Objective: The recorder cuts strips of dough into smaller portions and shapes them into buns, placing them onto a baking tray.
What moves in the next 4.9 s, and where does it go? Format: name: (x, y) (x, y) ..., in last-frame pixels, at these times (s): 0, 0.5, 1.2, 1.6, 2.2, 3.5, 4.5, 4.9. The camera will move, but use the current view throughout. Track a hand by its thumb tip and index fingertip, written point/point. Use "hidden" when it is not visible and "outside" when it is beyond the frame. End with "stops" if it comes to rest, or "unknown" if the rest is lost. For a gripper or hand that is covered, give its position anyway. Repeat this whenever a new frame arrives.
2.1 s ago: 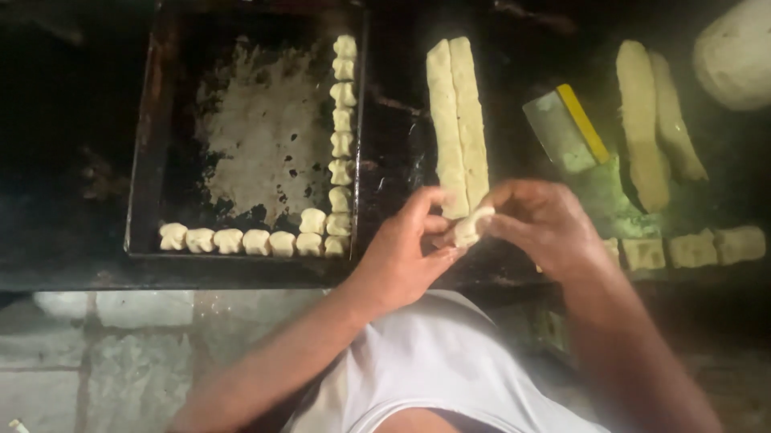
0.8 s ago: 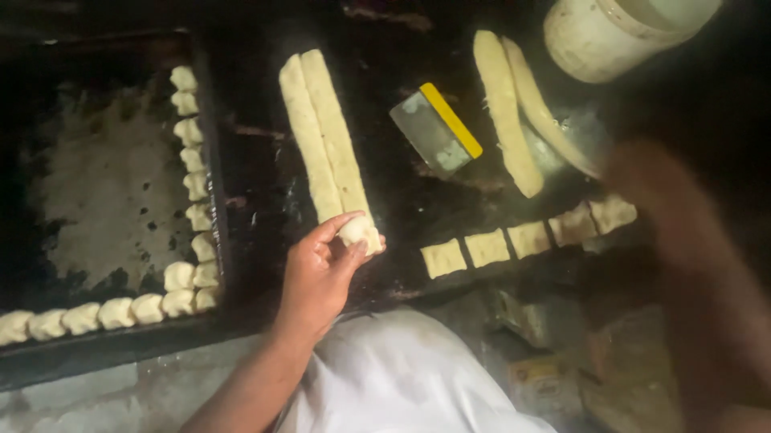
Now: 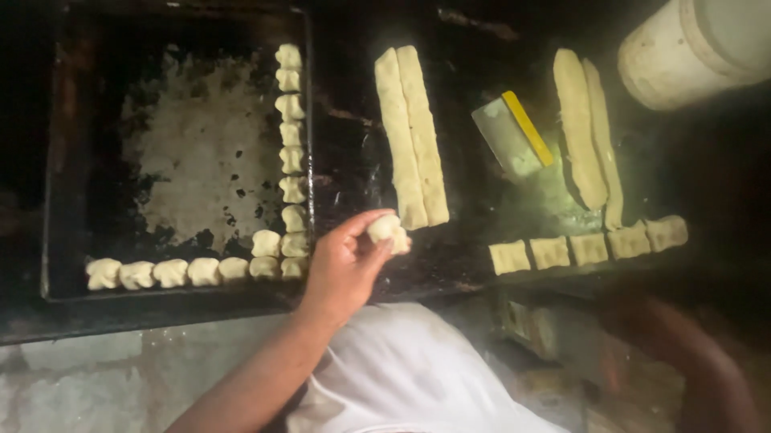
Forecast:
shaped dough bun: (388, 232) (421, 238) (359, 257) (348, 242) (285, 218) stops
small dough piece: (510, 257) (510, 257) (510, 257) (510, 257) (510, 257) (440, 235) (421, 218) (487, 236)
thin dough strip: (604, 142) (604, 142) (604, 142) (604, 142) hidden (607, 111) (509, 216) (521, 210)
left hand: (395, 238)/(397, 213) (423, 253)/(432, 230) (345, 248)/(316, 190) (228, 234)/(218, 205) (288, 217)/(290, 207) (441, 238)/(449, 232) (421, 224)/(425, 210) (480, 240)/(482, 228)
right hand: (619, 295)/(615, 284) (439, 272)/(437, 248) (386, 258)/(370, 241) (357, 236)/(355, 224) (396, 202)/(386, 194) (611, 190)/(612, 188) (450, 287)/(447, 271) (490, 285)/(486, 272)

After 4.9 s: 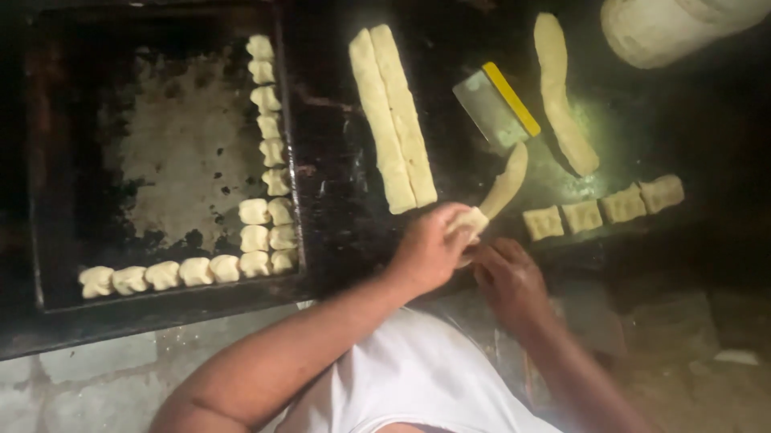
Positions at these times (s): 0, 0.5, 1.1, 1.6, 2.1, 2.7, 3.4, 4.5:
small dough piece: (470, 223) (484, 246) (415, 248) (431, 256) (377, 235) (284, 191) (296, 190) (258, 191)
small dough piece: (543, 223) (543, 223) (543, 223) (543, 223) (543, 223) (543, 223) hidden (482, 219)
left hand: (463, 227)/(465, 214) (479, 242)/(487, 240) (410, 233)/(432, 234) (423, 268)/(412, 262) (379, 244)/(388, 223) (237, 237)/(203, 198) (276, 190)/(287, 178) (482, 225)/(489, 208)
right hand: (479, 273)/(473, 259) (517, 280)/(510, 265) (422, 271)/(425, 246) (446, 239)/(443, 226) (394, 267)/(390, 255) (297, 190)/(293, 178) (554, 197)/(548, 180) (466, 289)/(461, 275)

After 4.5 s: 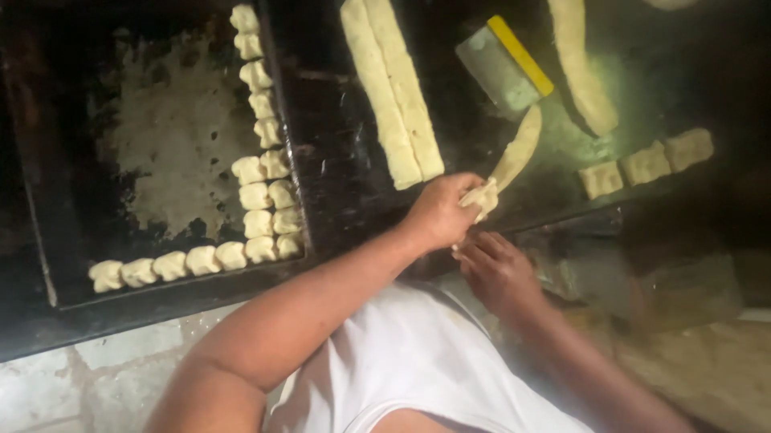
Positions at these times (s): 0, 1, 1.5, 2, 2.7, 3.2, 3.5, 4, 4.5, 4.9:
small dough piece: (481, 197) (419, 237) (400, 234) (323, 233) (294, 233) (229, 194) (201, 174) (247, 161) (244, 145) (233, 156)
small dough piece: (600, 179) (600, 179) (600, 179) (600, 179) (600, 179) (600, 179) (600, 179) (600, 179) (592, 191) (480, 244)
thin dough strip: (512, 162) (494, 176) stops
left hand: (480, 204)/(486, 186) (418, 219)/(433, 215) (391, 253)/(380, 249) (333, 253)/(320, 258) (304, 229)/(309, 210) (223, 233)/(196, 194) (207, 191)/(196, 174) (248, 156)/(249, 150) (237, 143)/(241, 133) (426, 236)/(425, 196)
right hand: (468, 270)/(462, 257) (430, 254)/(429, 233) (426, 218)/(423, 203) (364, 205)/(356, 181) (340, 247)/(326, 240) (261, 189)/(254, 174) (262, 149)/(238, 136) (471, 184)/(464, 166) (618, 180)/(612, 160) (508, 242)/(508, 229)

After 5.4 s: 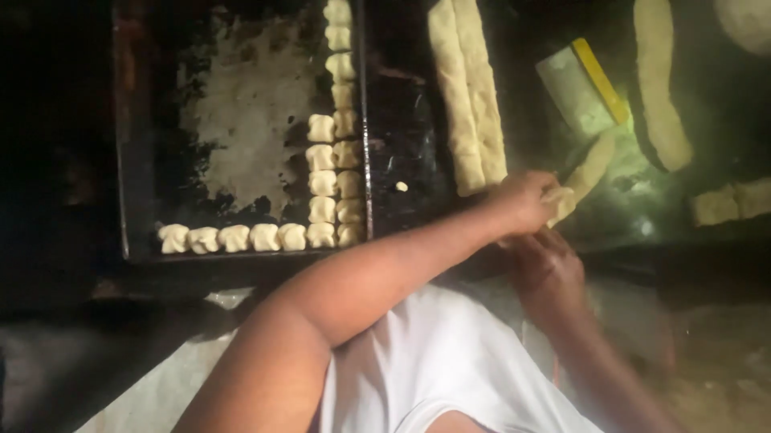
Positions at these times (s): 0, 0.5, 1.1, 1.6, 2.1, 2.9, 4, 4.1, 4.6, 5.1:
small dough piece: (558, 198) (522, 223) (493, 212) (434, 221) (430, 215) (409, 193) (416, 233) (411, 207) (310, 97) (326, 106)
thin dough strip: (581, 183) (553, 205) stops
left hand: (558, 196)/(555, 187) (530, 250)/(533, 227) (480, 208)/(479, 194) (430, 236)/(420, 235) (426, 233)/(408, 188) (396, 195)/(391, 174) (266, 214)/(261, 198) (259, 209)/(256, 196) (280, 122)/(279, 102) (323, 106)/(323, 95)
right hand: (513, 255)/(509, 242) (542, 220)/(548, 201) (497, 222)/(505, 214) (542, 174)/(549, 174) (433, 203)/(436, 188) (421, 219)/(429, 229) (407, 220)/(414, 216) (400, 194)/(407, 189) (354, 76)/(351, 67) (541, 192)/(539, 183)

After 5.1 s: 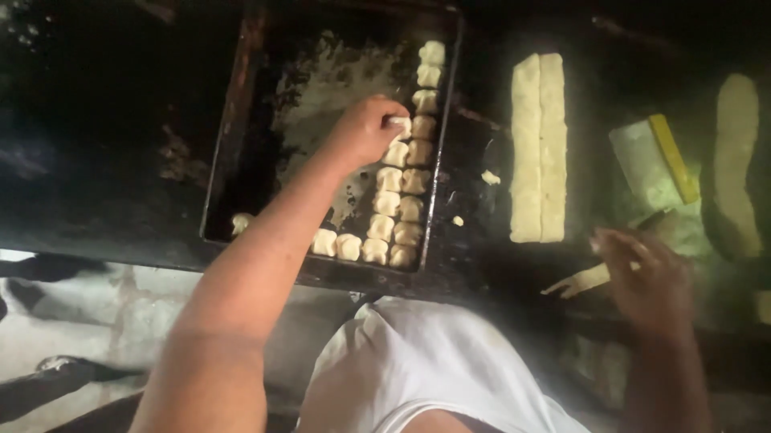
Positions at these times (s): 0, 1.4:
left hand: (400, 126)/(402, 115) (387, 114)/(390, 107)
right hand: (601, 243)/(600, 234) outside

